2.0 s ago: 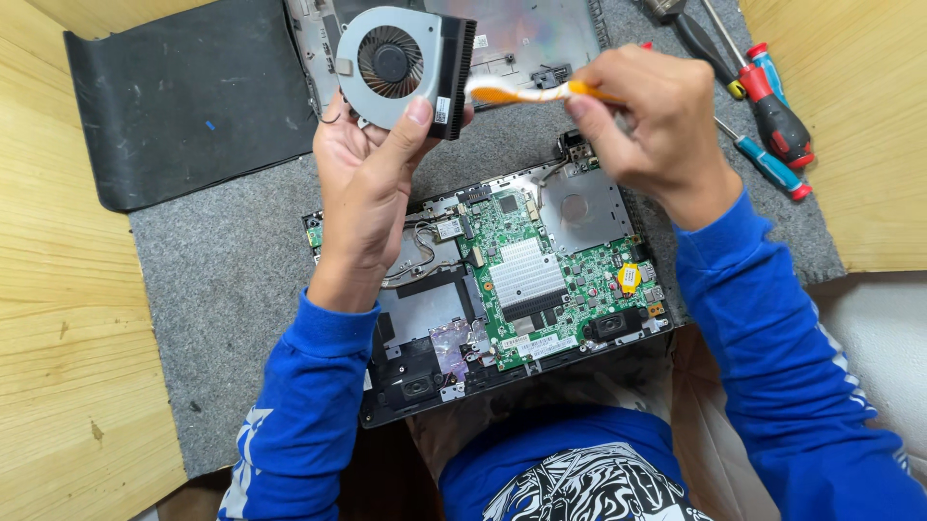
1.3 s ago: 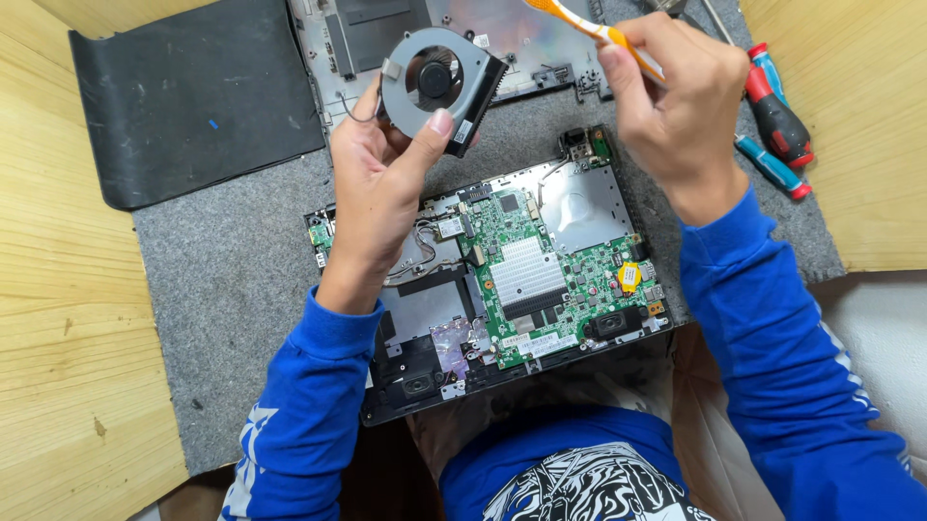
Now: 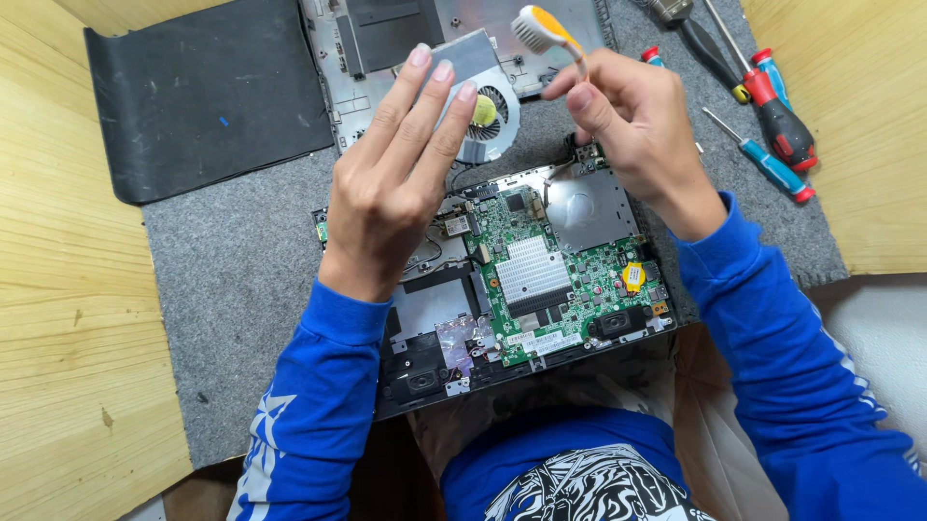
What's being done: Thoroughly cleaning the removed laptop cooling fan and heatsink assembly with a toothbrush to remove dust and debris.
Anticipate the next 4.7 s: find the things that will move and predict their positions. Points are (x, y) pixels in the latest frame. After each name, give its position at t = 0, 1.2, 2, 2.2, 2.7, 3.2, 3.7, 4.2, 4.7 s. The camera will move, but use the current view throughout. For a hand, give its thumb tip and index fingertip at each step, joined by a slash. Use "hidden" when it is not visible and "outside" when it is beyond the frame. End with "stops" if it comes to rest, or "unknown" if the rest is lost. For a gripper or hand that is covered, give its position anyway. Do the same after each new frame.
laptop cooling fan with heatsink: (475, 101) (495, 128) (455, 109) (433, 96) (414, 84) (442, 100) (458, 112) (449, 101) (454, 103)
orange and white toothbrush: (581, 65) (565, 88) (530, 112) (530, 110) (530, 116) (532, 112) (535, 128) (541, 121) (542, 101)
left hand: (449, 109)/(471, 88) (534, 191)/(475, 63) (505, 170)/(429, 42) (490, 155)/(399, 31) (473, 140)/(375, 21) (495, 162)/(407, 34) (503, 184)/(438, 37) (506, 164)/(418, 35) (509, 168)/(418, 41)
right hand: (571, 91)/(550, 99) (526, 135)/(528, 122) (542, 118)/(546, 154) (541, 117)/(550, 159) (542, 122)/(549, 158) (542, 119)/(549, 159) (544, 127)/(551, 157) (554, 124)/(566, 159) (553, 106)/(567, 145)

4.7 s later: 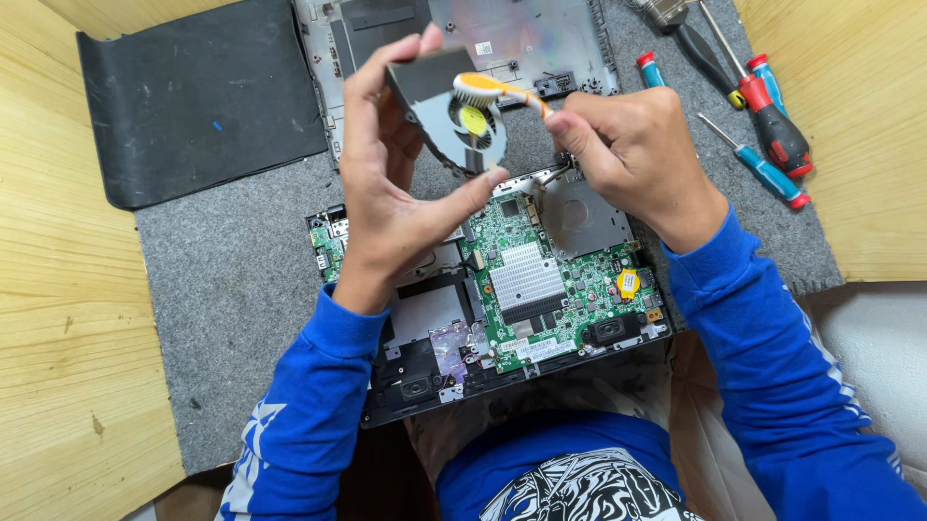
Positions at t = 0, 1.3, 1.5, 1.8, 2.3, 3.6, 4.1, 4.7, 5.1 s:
laptop cooling fan with heatsink: (452, 111) (438, 107) (426, 101) (441, 110) (407, 86) (443, 116) (438, 108) (457, 126) (453, 121)
orange and white toothbrush: (542, 107) (536, 111) (529, 138) (536, 115) (542, 116) (561, 67) (597, 67) (570, 90) (575, 90)
left hand: (507, 176)/(415, 49) (483, 174)/(402, 35) (476, 165)/(393, 32) (495, 177)/(411, 38) (458, 153)/(358, 14) (493, 189)/(412, 40) (488, 182)/(406, 32) (486, 206)/(436, 43) (484, 200)/(434, 47)
right hand: (553, 113)/(567, 152) (546, 122)/(564, 160) (540, 141)/(548, 172) (546, 124)/(579, 164) (554, 116)/(596, 149) (567, 72)/(607, 119) (608, 85)/(597, 106) (567, 96)/(584, 99) (572, 94)/(594, 101)

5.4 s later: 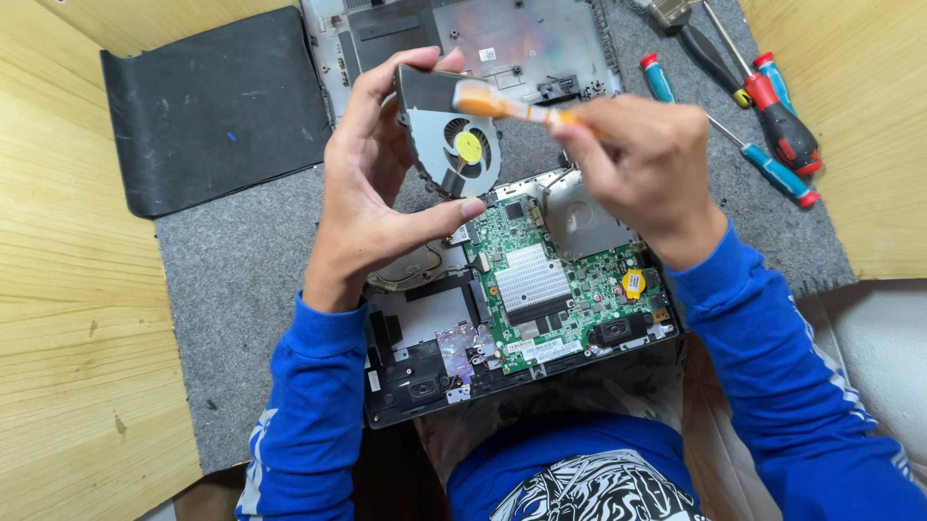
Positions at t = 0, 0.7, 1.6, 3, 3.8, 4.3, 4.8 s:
laptop cooling fan with heatsink: (452, 132) (448, 134) (456, 139) (431, 124) (386, 81) (423, 86) (402, 76)
orange and white toothbrush: (556, 116) (577, 108) (605, 79) (564, 57) (502, 126) (511, 97) (562, 30)
left hand: (485, 203)/(432, 57) (479, 207)/(426, 58) (483, 213)/(441, 62) (457, 198)/(414, 45) (415, 130)/(343, 26) (434, 118)/(435, 76) (400, 105)/(395, 46)
right hand: (558, 120)/(569, 133) (577, 112)/(583, 120) (604, 86)/(610, 111) (570, 72)/(558, 103) (500, 134)/(515, 136) (513, 106)/(518, 109) (567, 49)/(548, 72)

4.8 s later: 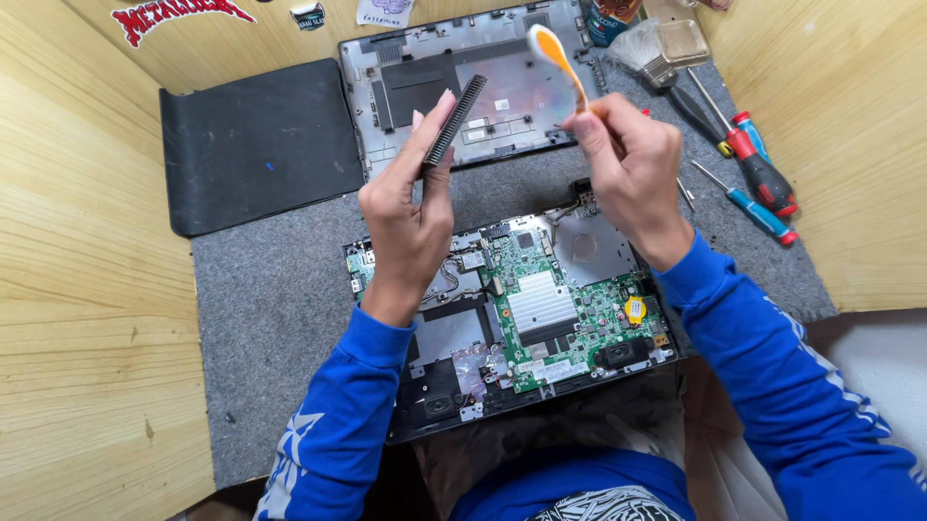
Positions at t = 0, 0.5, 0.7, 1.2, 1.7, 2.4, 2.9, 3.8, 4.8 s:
laptop cooling fan with heatsink: (452, 126) (464, 133) (469, 139) (461, 136) (456, 134) (473, 148) (448, 131) (463, 154) (471, 177)
orange and white toothbrush: (581, 95) (521, 174) (547, 154) (528, 177) (554, 176) (532, 167) (532, 166) (535, 189) (519, 197)
left hand: (447, 148)/(450, 103) (448, 153)/(466, 110) (444, 151)/(473, 115) (433, 152)/(467, 117) (423, 145)/(455, 112) (457, 160)/(487, 125) (425, 151)/(455, 109) (414, 187)/(474, 135) (436, 192)/(483, 163)
right hand: (585, 110)/(567, 127) (525, 175)/(521, 187) (554, 160)/(548, 174) (534, 179)/(536, 189) (557, 183)/(556, 188) (541, 171)/(549, 193) (542, 170)/(551, 194) (540, 192)/(550, 187) (525, 200)/(543, 200)

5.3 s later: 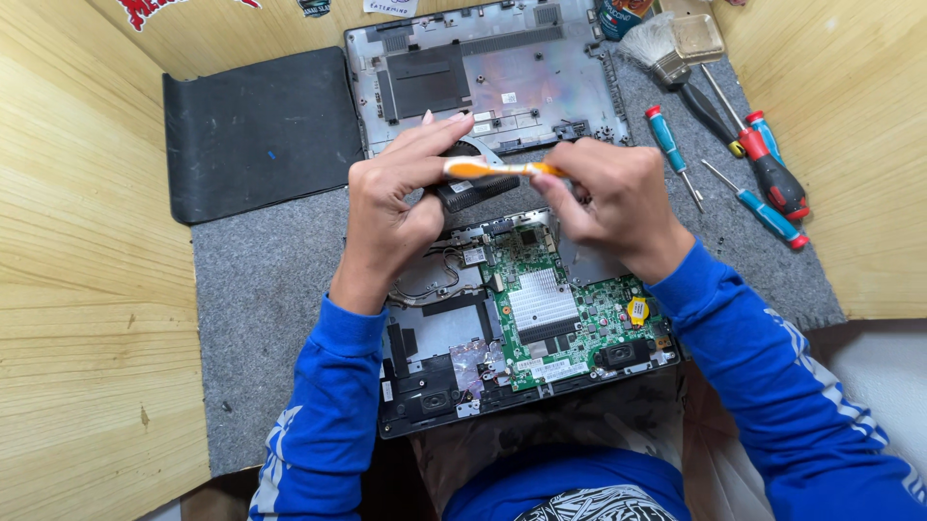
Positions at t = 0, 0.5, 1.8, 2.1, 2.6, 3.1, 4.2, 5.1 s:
laptop cooling fan with heatsink: (472, 171) (520, 157) (464, 136) (470, 142) (468, 143) (455, 130) (462, 132) (449, 124)
orange and white toothbrush: (529, 169) (619, 107) (549, 143) (538, 162) (536, 141) (545, 130) (530, 133) (517, 165)
left hand: (438, 176)/(485, 166) (469, 171)/(487, 109) (469, 165)/(458, 113) (473, 170)/(467, 117) (468, 168)/(465, 115) (454, 150)/(451, 108) (470, 154)/(459, 113) (460, 153)/(441, 99)
right hand: (539, 166)/(546, 179) (547, 165)/(533, 141) (549, 142)/(565, 171) (538, 161)/(549, 175) (542, 147)/(527, 131) (547, 139)/(539, 128) (535, 143)/(533, 134) (527, 177)/(519, 174)

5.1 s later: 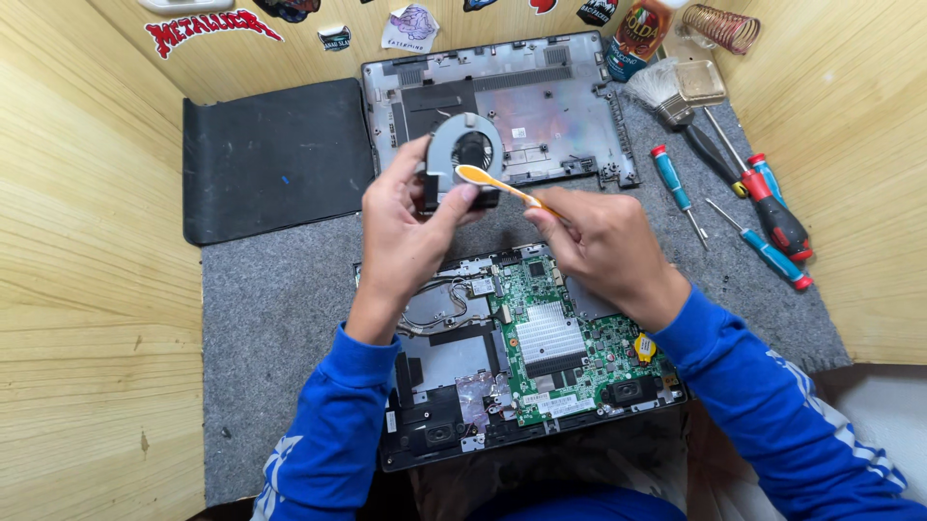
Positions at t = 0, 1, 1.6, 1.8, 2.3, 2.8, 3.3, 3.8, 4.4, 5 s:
laptop cooling fan with heatsink: (463, 159) (519, 189) (477, 172) (466, 161) (482, 174) (469, 183) (470, 180) (472, 174) (444, 163) (444, 166)
orange and white toothbrush: (527, 198) (590, 148) (537, 210) (573, 166) (547, 190) (566, 161) (525, 219) (524, 215) (518, 209) (531, 201)
left hand: (474, 187)/(456, 135) (519, 219)/(536, 199) (478, 189)/(472, 144) (479, 187)/(461, 141) (508, 215)/(472, 130) (477, 196)/(473, 172) (466, 186)/(472, 166) (454, 196)/(467, 160) (417, 188)/(441, 151) (435, 177)/(441, 149)
right hand: (537, 211)/(529, 207) (561, 200)/(552, 209) (529, 219)/(566, 236) (564, 179)/(596, 211) (533, 195)/(572, 206) (551, 166)/(565, 166) (525, 223)/(523, 225) (526, 223)/(525, 222) (527, 210)/(518, 228) (538, 203)/(530, 216)

